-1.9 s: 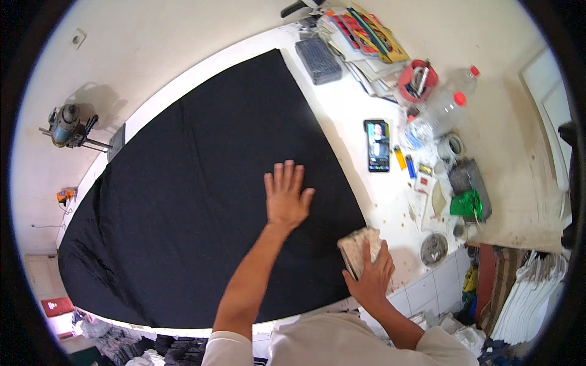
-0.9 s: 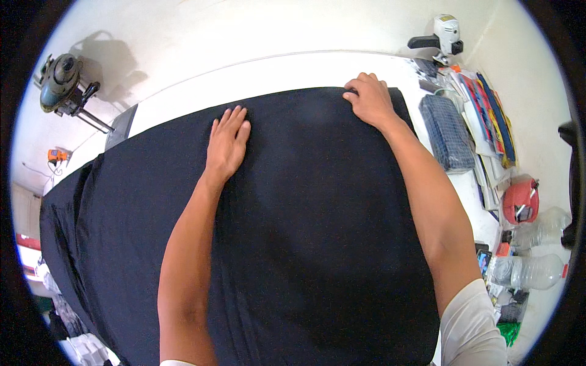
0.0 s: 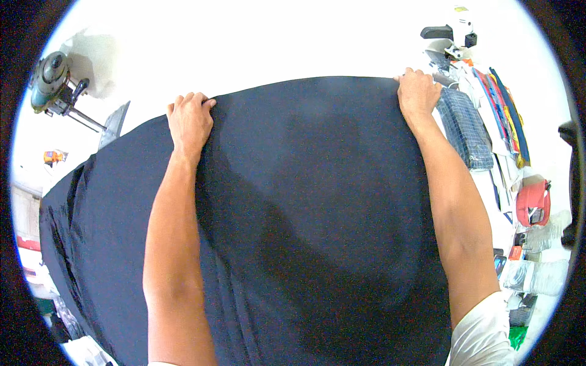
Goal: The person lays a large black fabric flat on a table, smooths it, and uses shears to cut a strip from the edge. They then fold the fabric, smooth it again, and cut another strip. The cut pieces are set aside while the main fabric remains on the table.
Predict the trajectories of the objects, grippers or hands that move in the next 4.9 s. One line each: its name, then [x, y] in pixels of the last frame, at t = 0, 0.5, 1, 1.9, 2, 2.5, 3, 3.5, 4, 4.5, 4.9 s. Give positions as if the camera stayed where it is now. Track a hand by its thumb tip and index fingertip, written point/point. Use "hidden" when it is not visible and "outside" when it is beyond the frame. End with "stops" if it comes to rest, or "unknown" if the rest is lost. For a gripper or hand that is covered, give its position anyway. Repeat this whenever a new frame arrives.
large black fabric: [275, 224] [267, 222] [210, 238] stops
blue checkered weight block: [464, 129] [464, 129] [458, 126] [427, 104] stops
left hand: [210, 101]/[204, 104] [407, 224]/[405, 186] [451, 236]/[448, 199] [398, 276]/[399, 245] [352, 319]/[343, 291] outside/[275, 346] unknown
right hand: [402, 80]/[407, 78] [385, 89]/[387, 77] [448, 135]/[461, 103] [409, 290]/[416, 259] [411, 305]/[420, 272] [421, 309]/[430, 279] [426, 350]/[455, 320] outside outside stops

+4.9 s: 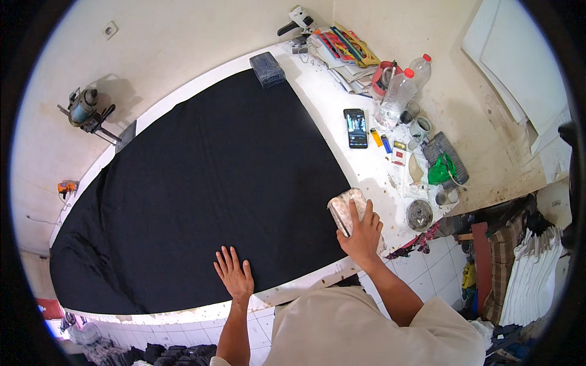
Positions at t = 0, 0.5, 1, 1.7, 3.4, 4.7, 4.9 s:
large black fabric: [201, 197] [201, 197] [201, 197] [201, 197] [55, 286] [44, 288] [51, 285]
beige patterned weight block: [354, 220] [367, 235] [367, 235] hidden hidden hidden hidden
left hand: [245, 261]/[231, 249] [227, 273]/[215, 262] [219, 336]/[210, 328] outside [61, 297]/[58, 293] [42, 288]/[43, 285] [52, 294]/[53, 291]
right hand: [342, 233]/[353, 201] [326, 246]/[330, 224] [231, 314]/[227, 306] [114, 318]/[113, 312] [59, 307]/[59, 303] [46, 291]/[47, 289] [58, 296]/[60, 292]

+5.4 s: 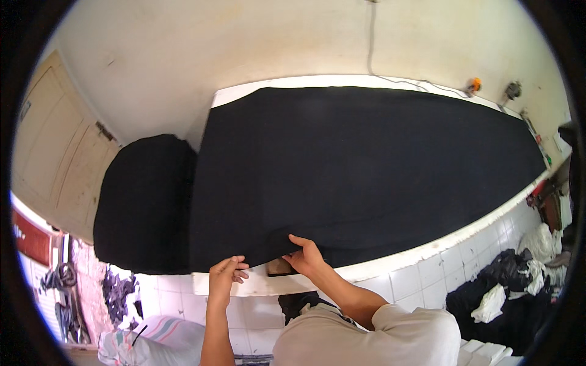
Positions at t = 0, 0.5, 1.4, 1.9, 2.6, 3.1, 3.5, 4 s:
large black fabric: [339, 169] [253, 167] [275, 147] [294, 112] [276, 82] [265, 74] [287, 100] [264, 81]
left hand: [236, 260]/[239, 258] [195, 262]/[192, 248] [200, 171]/[207, 168] [241, 115]/[240, 110] outside [239, 33]/[243, 38] [246, 55]/[247, 61] [244, 36]/[247, 40]
right hand: [291, 236]/[288, 235] [257, 228]/[255, 225] [293, 277]/[294, 274] [280, 282]/[268, 282] [461, 156]/[463, 159] [268, 287]/[265, 282] [290, 276]/[286, 270] [289, 272]/[278, 267]

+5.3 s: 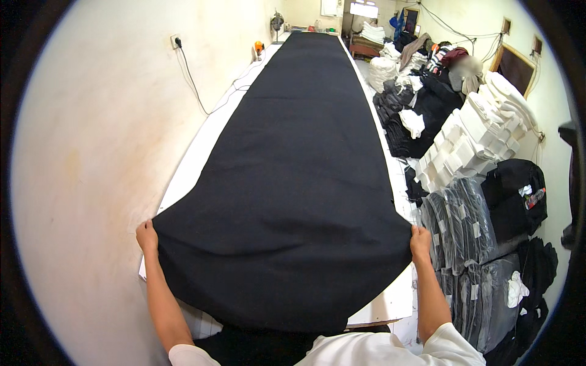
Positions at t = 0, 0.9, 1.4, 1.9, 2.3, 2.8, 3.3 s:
large black fabric: [293, 183] [289, 188] [280, 203] [286, 198] [285, 196] [283, 200] [294, 199]
left hand: [148, 218]/[148, 221] [123, 216]/[124, 220] [113, 202]/[115, 208] [141, 236]/[143, 242] [156, 243]/[157, 249] [159, 255]/[160, 262] [181, 265]/[172, 264]
right hand: [415, 225]/[414, 234] [432, 230]/[430, 240] [445, 216]/[444, 232] [426, 239]/[425, 252] [416, 245]/[416, 252] [410, 256]/[411, 264] [404, 261]/[406, 267]

